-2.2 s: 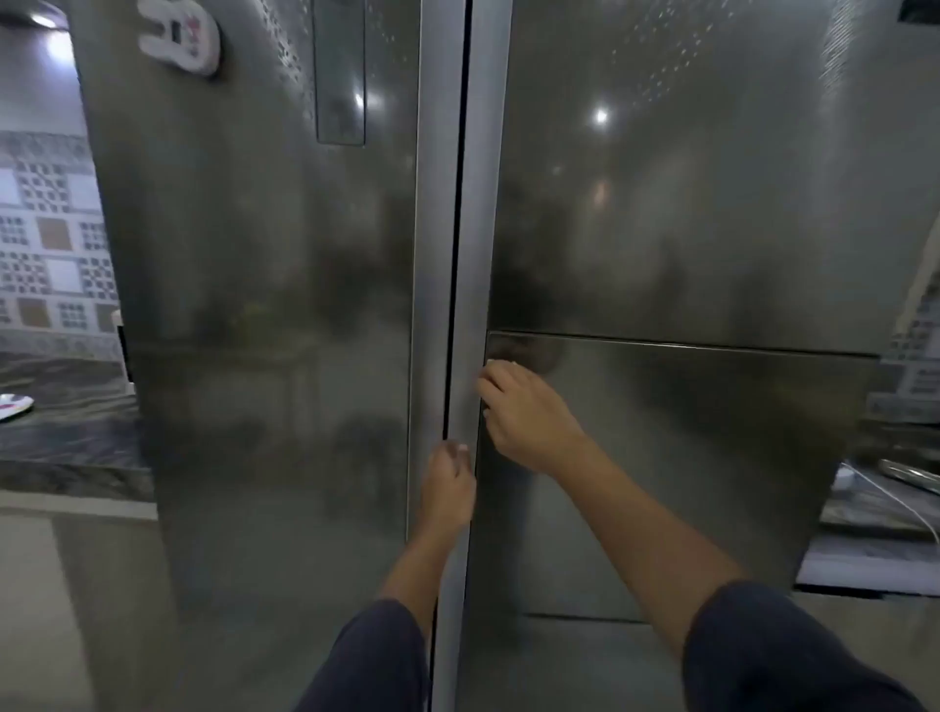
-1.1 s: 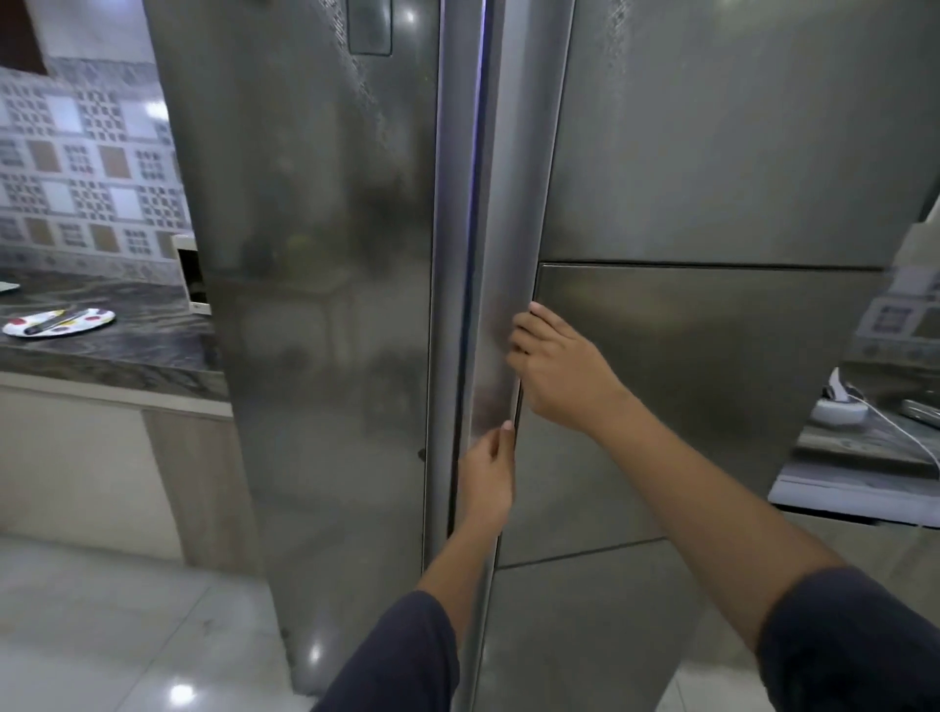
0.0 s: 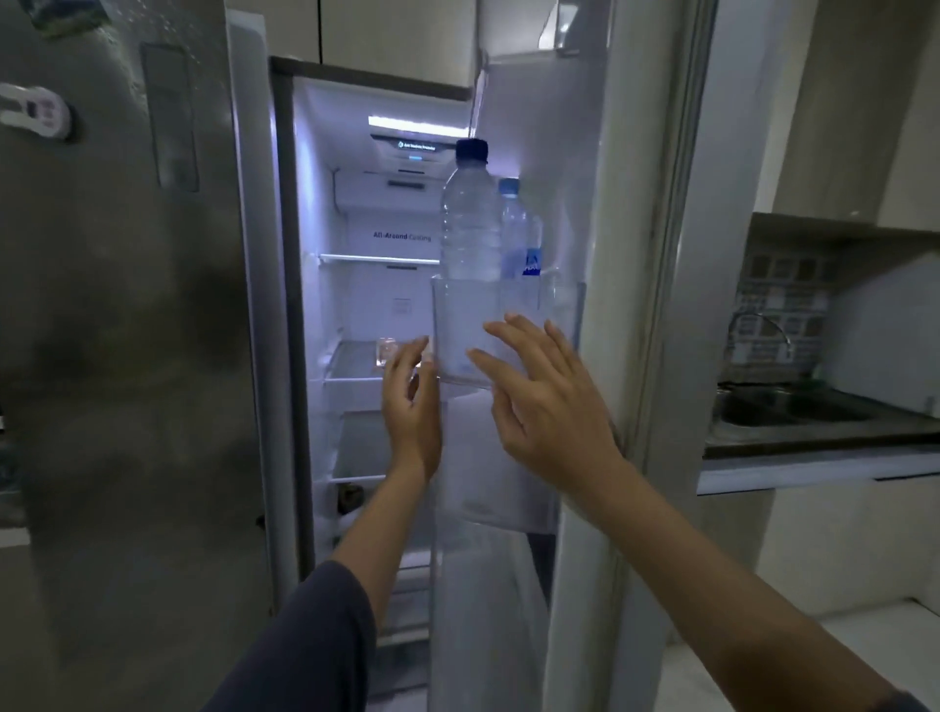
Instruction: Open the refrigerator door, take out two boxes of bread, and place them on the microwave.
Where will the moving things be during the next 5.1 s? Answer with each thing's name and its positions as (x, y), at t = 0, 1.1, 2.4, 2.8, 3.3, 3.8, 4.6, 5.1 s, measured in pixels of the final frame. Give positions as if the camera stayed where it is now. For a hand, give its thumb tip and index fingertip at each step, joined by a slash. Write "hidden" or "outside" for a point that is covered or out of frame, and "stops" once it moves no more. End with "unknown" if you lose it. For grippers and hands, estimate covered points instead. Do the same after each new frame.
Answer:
steel refrigerator door with bottle racks: (587, 382) (682, 373) (544, 340) (544, 340) (544, 340) (544, 340) (544, 340) hidden
clear plastic box of browner bread: (386, 352) (386, 352) (386, 352) (386, 352) (388, 352) (396, 352) (373, 403) (112, 494)
clear plastic box of paler bread: hidden (425, 353) (425, 353) (425, 353) (424, 353) (420, 351) (411, 404) (196, 487)
sliced golden bread: hidden hidden (387, 350) (387, 350) (388, 353) (396, 352) (373, 403) (111, 492)
left hand: (429, 353)/(428, 335) (682, 348)/(673, 301) (384, 348)/(375, 328) (383, 357)/(374, 353) (392, 357)/(381, 359) (396, 362)/(385, 357) (371, 420)/(353, 398) (118, 525)/(77, 501)
right hand: (502, 385)/(481, 347) (799, 326)/(820, 294) (428, 359)/(423, 342) (427, 356)/(439, 345) (419, 356)/(437, 357) (424, 360)/(434, 355) (418, 420)/(434, 402) (215, 506)/(235, 473)

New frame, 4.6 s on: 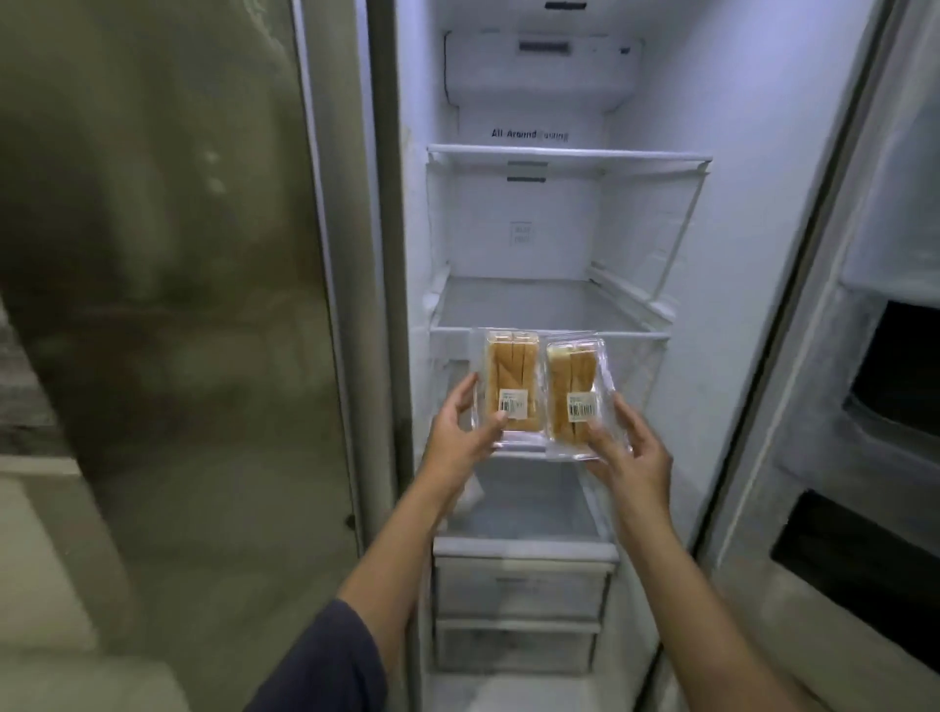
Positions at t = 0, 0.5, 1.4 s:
clear plastic box of browner bread: (511, 385) (49, 572) outside
clear plastic box of paler bread: (577, 393) (206, 559) outside
sliced golden bread: (511, 385) (47, 571) outside
left hand: (508, 415)/(477, 371) (47, 648)/(24, 556) outside
right hand: (586, 421)/(612, 389) (243, 594)/(286, 518) outside

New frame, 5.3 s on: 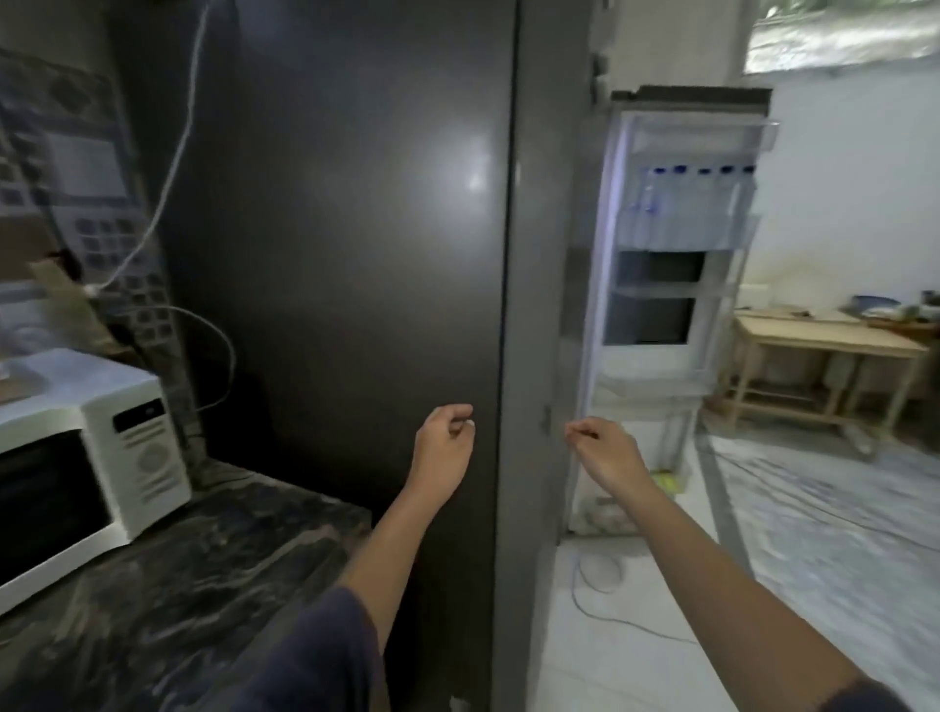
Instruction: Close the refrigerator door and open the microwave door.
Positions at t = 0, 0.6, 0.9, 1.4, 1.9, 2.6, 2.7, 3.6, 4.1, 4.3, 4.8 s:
steel refrigerator door with bottle racks: (664, 316) (664, 316) (664, 316) (664, 316) (664, 316) (664, 316) (664, 316) (673, 291) (696, 286) (706, 281) (699, 256)
left hand: (468, 420)/(470, 407) (769, 385)/(765, 381) (780, 360)/(779, 356) (768, 299)/(770, 297) (798, 298)/(801, 297) (772, 269)/(768, 262) (764, 259)/(761, 251) (742, 260)/(740, 242) (762, 252)/(763, 233) stops
right hand: (573, 433)/(558, 431) (871, 405)/(849, 407) (867, 377)/(851, 381) (834, 310)/(823, 315) (845, 306)/(833, 309) (783, 294)/(778, 294) (764, 289)/(760, 289) (734, 267)/(723, 265) (756, 275)/(750, 273) (760, 266)/(758, 256) (754, 255)/(744, 242)

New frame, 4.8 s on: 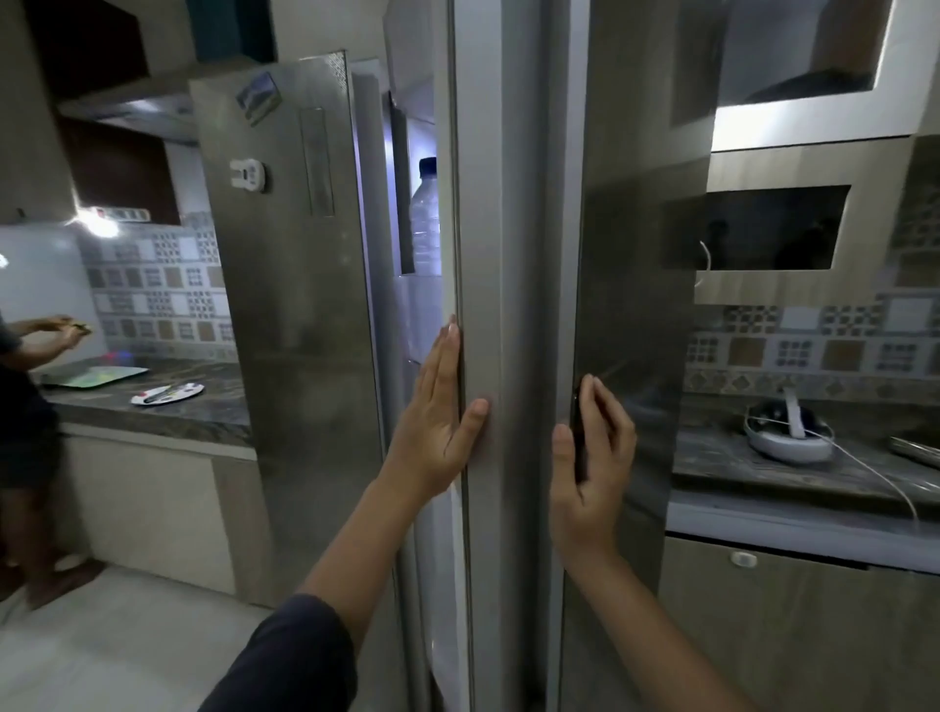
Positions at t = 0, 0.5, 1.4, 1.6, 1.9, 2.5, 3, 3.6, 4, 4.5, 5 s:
steel refrigerator door with bottle racks: (551, 374) (541, 341) (552, 311) (551, 307) (548, 306) (498, 316) (498, 316) hidden hidden hidden hidden
left hand: (488, 391)/(450, 321) (459, 333)/(427, 281) (459, 308)/(433, 274) (461, 305)/(438, 273) (462, 304)/(440, 274) (373, 337)/(366, 308) (182, 372)/(176, 365) (69, 362)/(60, 358) (66, 358)/(63, 358) (197, 338)/(200, 338) (299, 343)/(303, 349)
right hand: (567, 422)/(596, 375) (484, 373)/(498, 333) (519, 313)/(525, 277) (519, 312)/(525, 276) (518, 310)/(524, 277) (416, 325)/(414, 315) (228, 367)/(224, 368) (125, 367)/(124, 375) (125, 360)/(122, 364) (228, 337)/(229, 337) (318, 332)/(322, 327)

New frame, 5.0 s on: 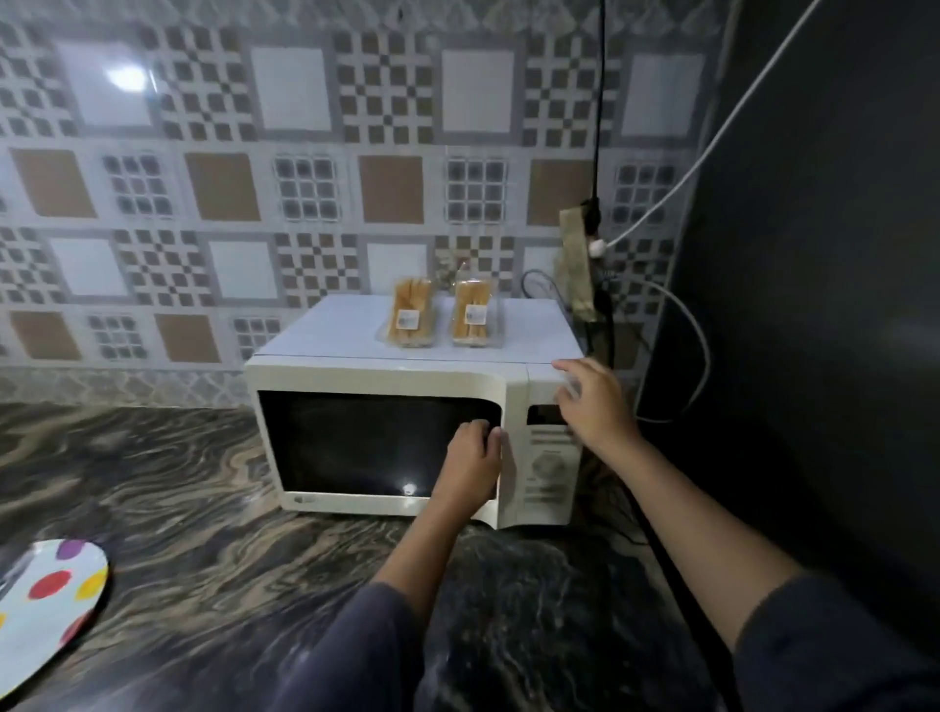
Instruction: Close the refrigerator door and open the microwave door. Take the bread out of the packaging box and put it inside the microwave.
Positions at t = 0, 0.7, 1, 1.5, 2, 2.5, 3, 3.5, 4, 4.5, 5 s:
white microwave door with dark window: (382, 442) (384, 441) (386, 441) (384, 441) (369, 485) (288, 545) (194, 531) (196, 530) (159, 532) stops
left hand: (497, 429)/(497, 440) (509, 430)/(508, 459) (509, 430)/(509, 459) (509, 430)/(512, 458) (469, 520)/(464, 559) (268, 710)/outside outside/(10, 682) outside outside (374, 365)/(370, 353) (391, 331)/(382, 336)
right hand: (562, 387)/(555, 364) (561, 388)/(561, 367) (561, 387)/(560, 367) (565, 386)/(562, 365) (529, 398)/(537, 381) (236, 587)/(228, 558) outside outside outside/(259, 696) (489, 374)/(491, 356) (502, 336)/(500, 342)

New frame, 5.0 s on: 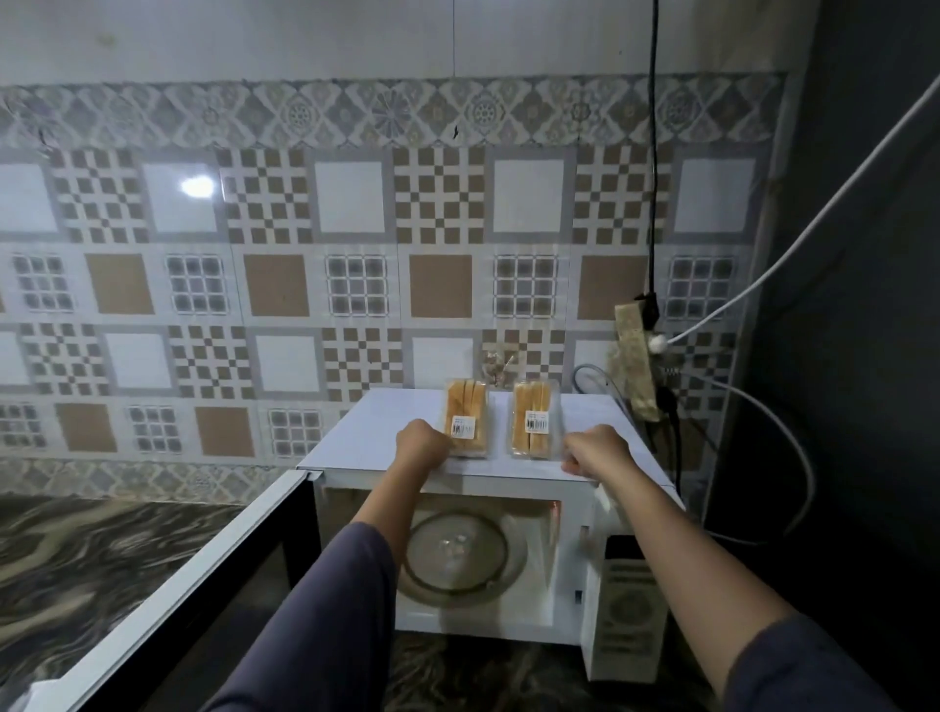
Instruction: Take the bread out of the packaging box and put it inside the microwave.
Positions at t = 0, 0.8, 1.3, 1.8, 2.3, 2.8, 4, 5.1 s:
clear plastic box of browner bread: (466, 417) (468, 442) (405, 638) outside outside outside outside outside
clear plastic box of paler bread: (535, 418) (546, 455) (569, 691) outside outside outside stops
sliced golden bread: (466, 415) (468, 441) (401, 642) outside outside outside outside outside
left hand: (445, 439)/(433, 442) (439, 469)/(453, 470) (363, 704)/(381, 686) outside outside outside outside/(399, 681) (385, 696)/outside
right hand: (567, 446)/(566, 452) (589, 483)/(587, 462) outside outside outside outside outside/(442, 695) outside

